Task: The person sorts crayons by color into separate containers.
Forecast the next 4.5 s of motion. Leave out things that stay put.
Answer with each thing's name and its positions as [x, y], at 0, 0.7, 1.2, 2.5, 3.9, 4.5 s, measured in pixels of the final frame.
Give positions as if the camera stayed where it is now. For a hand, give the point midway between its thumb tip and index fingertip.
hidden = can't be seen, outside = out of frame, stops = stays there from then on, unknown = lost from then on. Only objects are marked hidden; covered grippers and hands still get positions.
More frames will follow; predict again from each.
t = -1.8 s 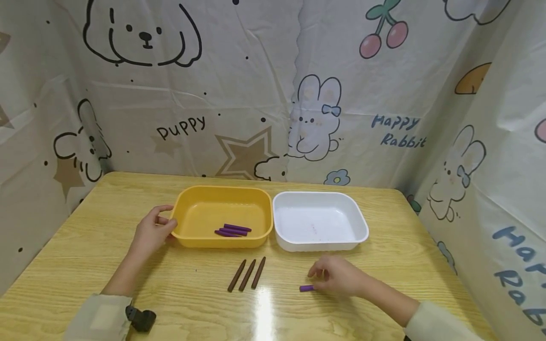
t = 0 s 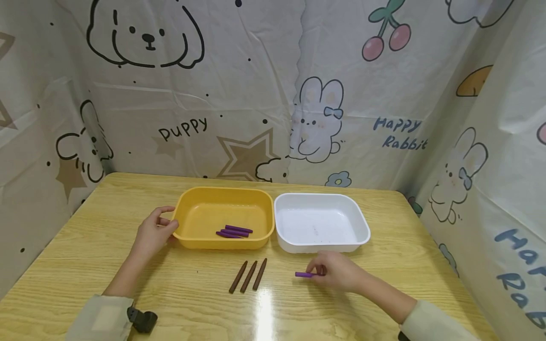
purple crayon: [305, 275] [298, 253] [294, 243] [271, 226] [250, 216] [240, 218]
right hand: [309, 273] [302, 253] [298, 244] [275, 227] [254, 217] [244, 219]

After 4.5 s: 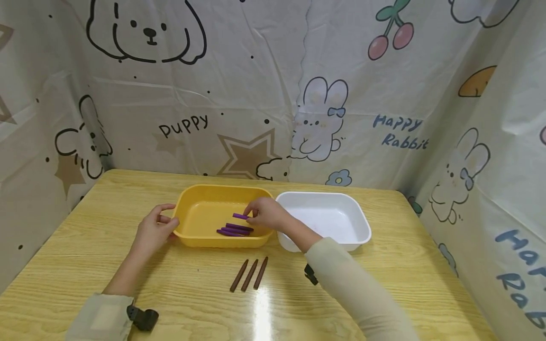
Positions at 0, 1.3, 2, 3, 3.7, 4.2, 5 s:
right hand: [246, 218] [242, 221] [241, 222] [239, 213] [251, 207] [269, 206] [306, 202]

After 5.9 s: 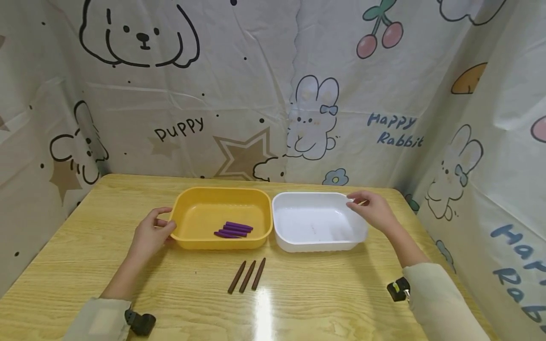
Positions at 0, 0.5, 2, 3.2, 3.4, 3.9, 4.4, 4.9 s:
brown crayon: [237, 277] [237, 277] [237, 277] [237, 277] [237, 277] [238, 273] [239, 268] [237, 263]
left hand: [176, 213] [176, 214] [171, 215] [225, 260] [234, 266] [241, 269] [239, 270] [238, 264]
right hand: [346, 201] [356, 205] [353, 209] stops

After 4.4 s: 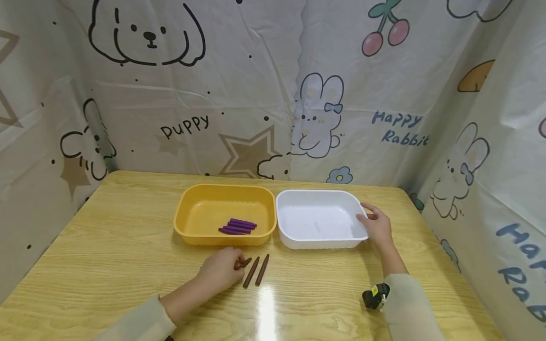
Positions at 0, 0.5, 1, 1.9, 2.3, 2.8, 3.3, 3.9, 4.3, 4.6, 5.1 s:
brown crayon: [243, 264] [241, 259] [246, 251] [259, 237] [267, 227] [277, 222] [289, 217] [300, 215] [303, 215] [304, 220] [303, 223]
left hand: [243, 266] [243, 260] [247, 252] [260, 238] [268, 230] [278, 224] [288, 219] [299, 217] [302, 218] [303, 221] [301, 224]

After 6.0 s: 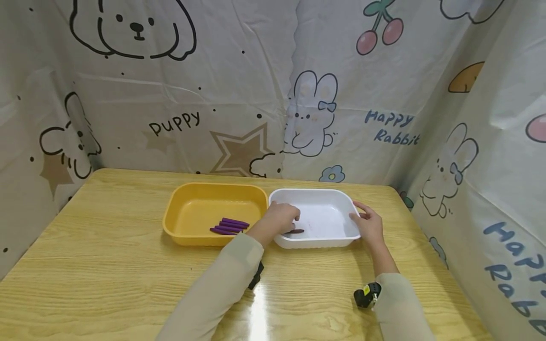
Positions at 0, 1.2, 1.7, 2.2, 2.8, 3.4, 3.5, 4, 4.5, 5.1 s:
brown crayon: [245, 273] [245, 273] [245, 273] [245, 273] [245, 273] [247, 271] [248, 269] [251, 265] [252, 250] [268, 235]
left hand: [295, 223] [290, 217] [276, 226] [260, 242] [248, 262] [248, 269] [247, 270] [245, 269] [248, 252] [265, 238]

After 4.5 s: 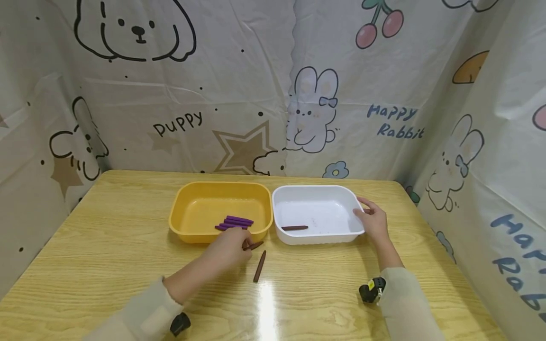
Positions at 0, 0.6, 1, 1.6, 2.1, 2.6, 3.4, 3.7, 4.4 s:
brown crayon: [253, 246] [269, 231] [284, 221] [296, 212] [298, 214] [299, 215] [300, 221] [299, 223] [296, 224]
left hand: [252, 249] [268, 235] [281, 223] [293, 216] [296, 216] [296, 216] [293, 221] [293, 221] [300, 219]

